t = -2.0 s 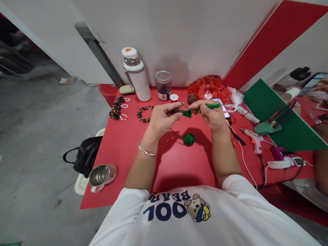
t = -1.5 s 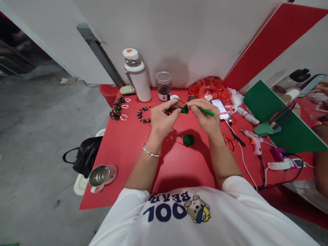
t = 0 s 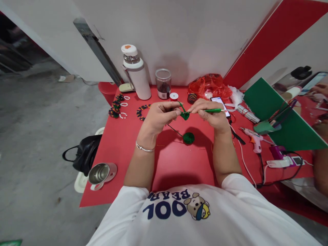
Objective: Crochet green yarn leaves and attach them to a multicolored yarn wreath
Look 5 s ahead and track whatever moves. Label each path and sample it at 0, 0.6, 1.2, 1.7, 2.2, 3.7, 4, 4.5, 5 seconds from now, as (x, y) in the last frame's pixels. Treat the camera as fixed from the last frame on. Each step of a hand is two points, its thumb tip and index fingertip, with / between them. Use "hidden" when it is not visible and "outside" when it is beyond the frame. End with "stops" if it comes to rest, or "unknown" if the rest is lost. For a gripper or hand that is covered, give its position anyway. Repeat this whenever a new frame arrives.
green-handled crochet hook: (211, 111) (202, 119) (192, 125) (192, 124) (193, 125) (204, 119) (210, 114) (214, 112) (205, 110)
small green crocheted leaf: (185, 115) (181, 107) (178, 105) (181, 101) (182, 99) (182, 105) (183, 111) (184, 114) (184, 106)
left hand: (183, 114)/(183, 106) (184, 106)/(179, 100) (181, 101)/(177, 100) (182, 100)/(177, 97) (183, 101)/(179, 99) (184, 110)/(182, 102) (181, 112)/(180, 105) (181, 113)/(182, 107) (182, 106)/(181, 97)
right hand: (196, 114)/(191, 114) (185, 115)/(181, 114) (179, 116)/(174, 113) (181, 113)/(177, 109) (181, 112)/(177, 110) (187, 115)/(182, 110) (194, 114)/(188, 114) (199, 111)/(191, 113) (194, 107)/(185, 107)

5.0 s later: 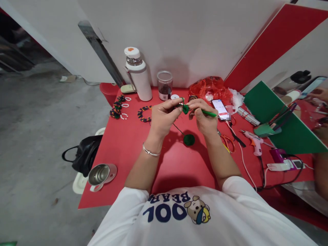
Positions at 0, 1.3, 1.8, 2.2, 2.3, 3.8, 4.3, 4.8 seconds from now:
green-handled crochet hook: (206, 112) (210, 112) (212, 114) (214, 115) (214, 115) (203, 123) (203, 120) (210, 107)
small green crocheted leaf: (186, 109) (189, 113) (186, 114) (185, 115) (184, 116) (187, 107) stops
left hand: (184, 108)/(182, 100) (192, 114)/(188, 105) (190, 115)/(188, 106) (189, 116)/(188, 105) (189, 117)/(188, 106) (194, 110)/(189, 98) (191, 108)/(185, 98) (188, 108)/(182, 100)

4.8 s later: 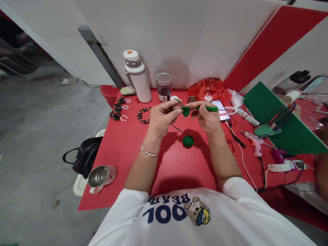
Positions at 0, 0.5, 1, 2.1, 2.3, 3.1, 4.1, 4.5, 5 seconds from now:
green-handled crochet hook: (208, 109) (209, 107) (207, 109) (209, 110) (209, 111) (195, 123) (193, 123) (193, 123) (198, 129)
right hand: (199, 105)/(191, 107) (205, 102)/(196, 106) (200, 105)/(192, 109) (200, 108)/(192, 111) (200, 109)/(191, 112) (181, 118)/(177, 114) (180, 118)/(177, 115) (179, 119)/(181, 117) (184, 120)/(182, 115)

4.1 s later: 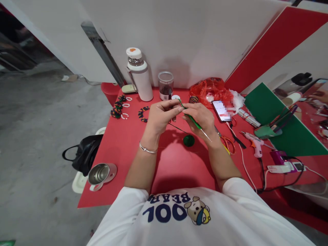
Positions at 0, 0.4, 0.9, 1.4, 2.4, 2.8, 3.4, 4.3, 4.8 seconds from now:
green-handled crochet hook: (195, 122) (195, 122) (200, 128) (209, 122) (208, 125) (214, 119) (218, 121) (211, 120) (206, 124)
small green crocheted leaf: (184, 108) (183, 110) (188, 108) (185, 112) (192, 107) (188, 112) (185, 119) (188, 114) (187, 108)
left hand: (187, 109)/(182, 103) (184, 109)/(181, 102) (188, 110)/(185, 102) (183, 109)/(180, 103) (193, 109)/(190, 102) (187, 110)/(185, 104) (184, 118)/(186, 112) (190, 112)/(188, 106) (186, 106)/(184, 100)
right hand: (182, 118)/(180, 114) (182, 118)/(183, 116) (186, 119)/(185, 114) (192, 119)/(188, 117) (194, 119)/(190, 110) (197, 121)/(191, 113) (200, 124)/(195, 120) (196, 117)/(189, 114) (190, 115)/(188, 111)

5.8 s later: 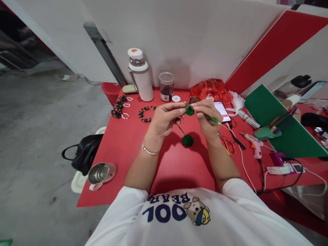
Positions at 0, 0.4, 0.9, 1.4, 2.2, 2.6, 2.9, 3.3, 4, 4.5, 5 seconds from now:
green-handled crochet hook: (211, 118) (202, 123) (214, 109) (215, 111) (214, 113) (212, 115) (210, 115) (215, 113) (213, 113) (209, 116) (203, 120)
left hand: (188, 111)/(186, 106) (186, 107)/(186, 102) (189, 109)/(188, 104) (188, 109)/(187, 105) (186, 109)/(185, 103) (185, 108)/(184, 102) (184, 107)/(182, 103) (185, 109)/(183, 103) (185, 107)/(183, 104) (185, 107)/(182, 102) (183, 106)/(180, 101)
right hand: (197, 115)/(191, 110) (189, 113)/(186, 109) (204, 107)/(195, 108) (202, 109)/(195, 110) (199, 109)/(193, 110) (197, 110)/(192, 110) (196, 110)/(192, 109) (201, 107)/(194, 108) (199, 110)/(193, 109) (194, 111)/(190, 111) (190, 115)/(186, 113)

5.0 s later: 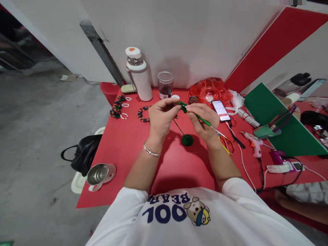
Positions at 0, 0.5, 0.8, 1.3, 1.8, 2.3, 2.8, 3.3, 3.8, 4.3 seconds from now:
green-handled crochet hook: (202, 120) (197, 122) (198, 123) (202, 122) (200, 121) (199, 121) (202, 121) (200, 124) (198, 127) (202, 123)
green yarn ball: (187, 140) (187, 140) (187, 140) (185, 140) (186, 140) (186, 140) (186, 140) (190, 147) stops
left hand: (182, 105)/(179, 100) (183, 105)/(180, 101) (182, 105)/(183, 104) (183, 106)/(185, 103) (184, 108)/(183, 96) (182, 107)/(183, 99) (185, 106)/(185, 93) (183, 107)/(183, 97) (180, 100)/(181, 97) (184, 107)/(184, 98)
right hand: (189, 114)/(185, 112) (185, 116)/(183, 111) (185, 115)/(181, 110) (188, 115)/(184, 109) (187, 115)/(183, 111) (186, 115)/(183, 111) (189, 115)/(184, 111) (187, 116)/(182, 112) (184, 118)/(179, 115) (188, 116)/(184, 112)

